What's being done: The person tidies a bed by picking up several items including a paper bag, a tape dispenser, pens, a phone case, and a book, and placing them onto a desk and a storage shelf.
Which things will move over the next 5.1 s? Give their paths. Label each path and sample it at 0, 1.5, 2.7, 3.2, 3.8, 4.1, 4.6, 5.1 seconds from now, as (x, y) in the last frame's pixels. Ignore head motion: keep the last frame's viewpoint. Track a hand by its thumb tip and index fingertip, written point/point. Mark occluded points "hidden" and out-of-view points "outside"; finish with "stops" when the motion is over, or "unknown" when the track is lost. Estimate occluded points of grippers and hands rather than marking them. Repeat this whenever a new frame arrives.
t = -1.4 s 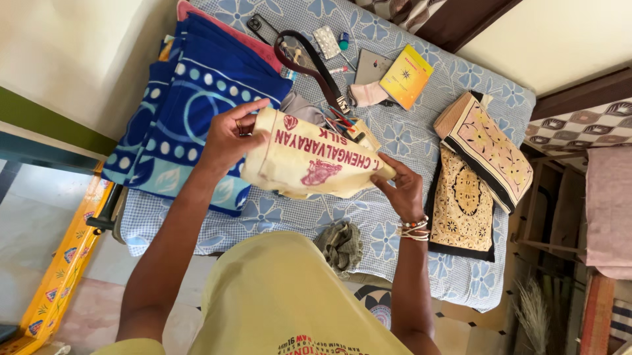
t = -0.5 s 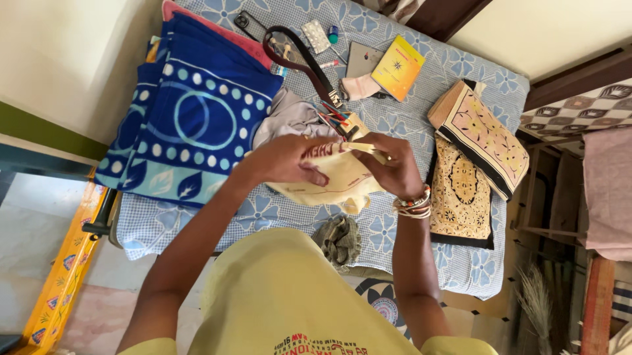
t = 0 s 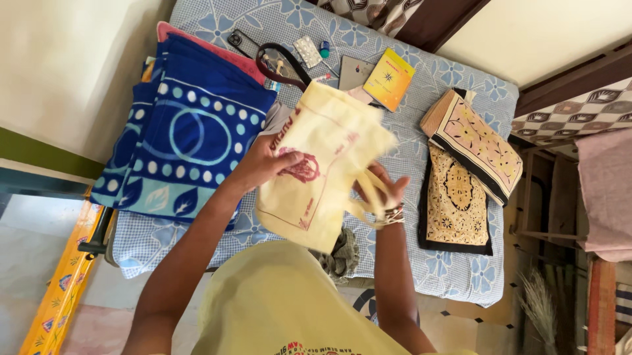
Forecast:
pale yellow bag with red print: (321, 166) (305, 188) (311, 131) (297, 160) (299, 201) (281, 176) (245, 209) (171, 316)
left hand: (300, 157)/(305, 146) (275, 167)/(277, 125) (328, 192)/(329, 145) (298, 143)/(281, 99) (296, 196)/(298, 186) (262, 173)/(265, 161) (241, 227)/(236, 217) (190, 332)/(192, 323)
right hand: (407, 180)/(364, 168) (345, 177)/(340, 177) (308, 190)/(334, 144) (312, 179)/(307, 170) (326, 174)/(318, 164) (318, 164)/(303, 156) (260, 228)/(250, 208) (221, 310)/(205, 296)

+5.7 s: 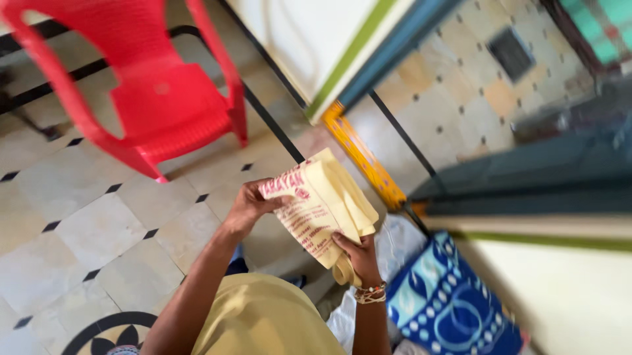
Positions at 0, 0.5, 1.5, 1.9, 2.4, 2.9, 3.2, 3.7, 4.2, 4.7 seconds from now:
pale yellow bag with red print: (321, 207) (227, 191) (23, 233) outside outside outside outside outside hidden hidden
left hand: (289, 201)/(291, 190) (182, 195)/(187, 189) outside outside outside outside outside outside unknown
right hand: (336, 237)/(341, 218) (267, 192)/(260, 183) (59, 194)/(55, 193) outside outside outside outside outside unknown

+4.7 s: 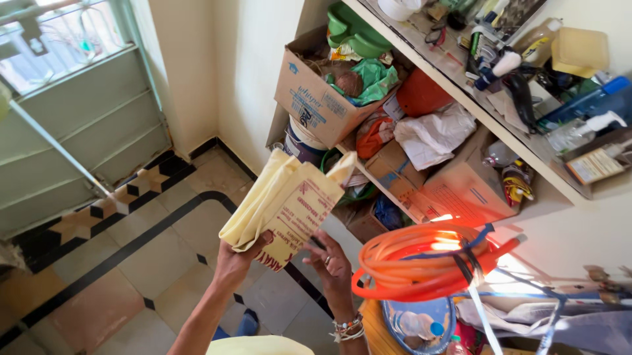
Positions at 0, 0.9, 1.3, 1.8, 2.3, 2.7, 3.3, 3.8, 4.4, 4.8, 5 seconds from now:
pale yellow bag with red print: (283, 208) outside outside outside outside outside outside hidden hidden hidden hidden
left hand: (268, 237)/(267, 226) outside outside outside outside outside outside (324, 168)/(343, 160) outside outside outside
right hand: (313, 257)/(319, 233) (331, 16)/outside outside outside outside (355, 11)/outside (351, 40)/(371, 1) (299, 192)/(330, 179) outside outside outside

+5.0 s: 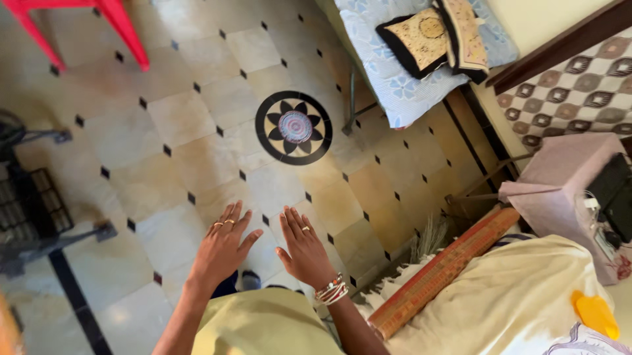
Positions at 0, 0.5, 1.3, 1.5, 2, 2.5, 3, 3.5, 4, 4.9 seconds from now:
left hand: (259, 233)/(248, 210) (245, 137)/(241, 122) (258, 37)/(257, 30) (266, 8)/(266, 2) outside outside outside outside outside outside
right hand: (278, 250)/(283, 215) (258, 165)/(267, 132) (265, 54)/(277, 27) (279, 29)/(292, 2) outside outside outside outside outside outside

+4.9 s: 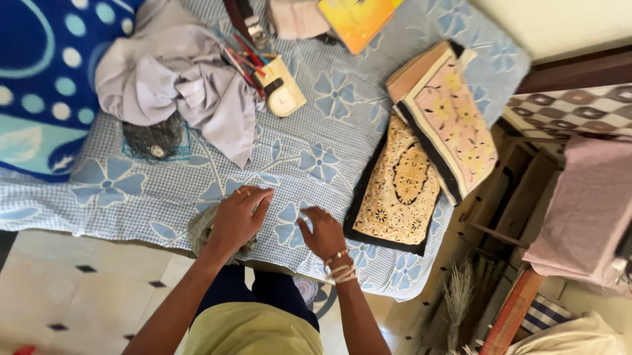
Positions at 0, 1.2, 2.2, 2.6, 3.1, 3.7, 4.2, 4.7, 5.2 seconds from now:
cream desk clock with pen holder: (279, 87) (280, 93) (286, 126) (289, 152) (306, 172) (342, 256) (414, 340) outside outside
left hand: (268, 201)/(271, 192) (278, 127)/(272, 119) (278, 145)/(266, 135) (278, 172)/(276, 156) (289, 186)/(291, 159) (326, 257)/(331, 225) (396, 327)/(402, 296) outside outside
right hand: (299, 221)/(301, 212) (286, 116)/(301, 97) (290, 170)/(291, 163) (306, 185)/(321, 167) (318, 200)/(322, 178) (332, 277)/(343, 266) (386, 345)/(399, 332) outside outside

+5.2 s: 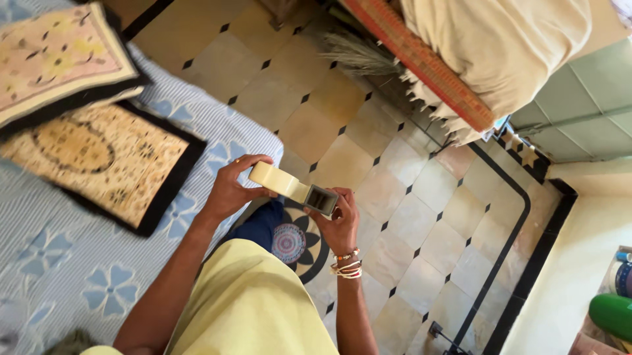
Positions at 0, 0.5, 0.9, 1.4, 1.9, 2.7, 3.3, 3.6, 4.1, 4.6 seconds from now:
cream desk clock with pen holder: (293, 189) (348, 113) (373, 56) outside outside outside outside outside outside outside
left hand: (274, 196)/(270, 160) (333, 115)/(327, 79) (359, 55)/(352, 18) outside outside outside outside outside outside outside
right hand: (307, 208)/(323, 193) (359, 134)/(373, 120) (384, 80)/(392, 65) (404, 6)/outside outside outside outside outside outside outside

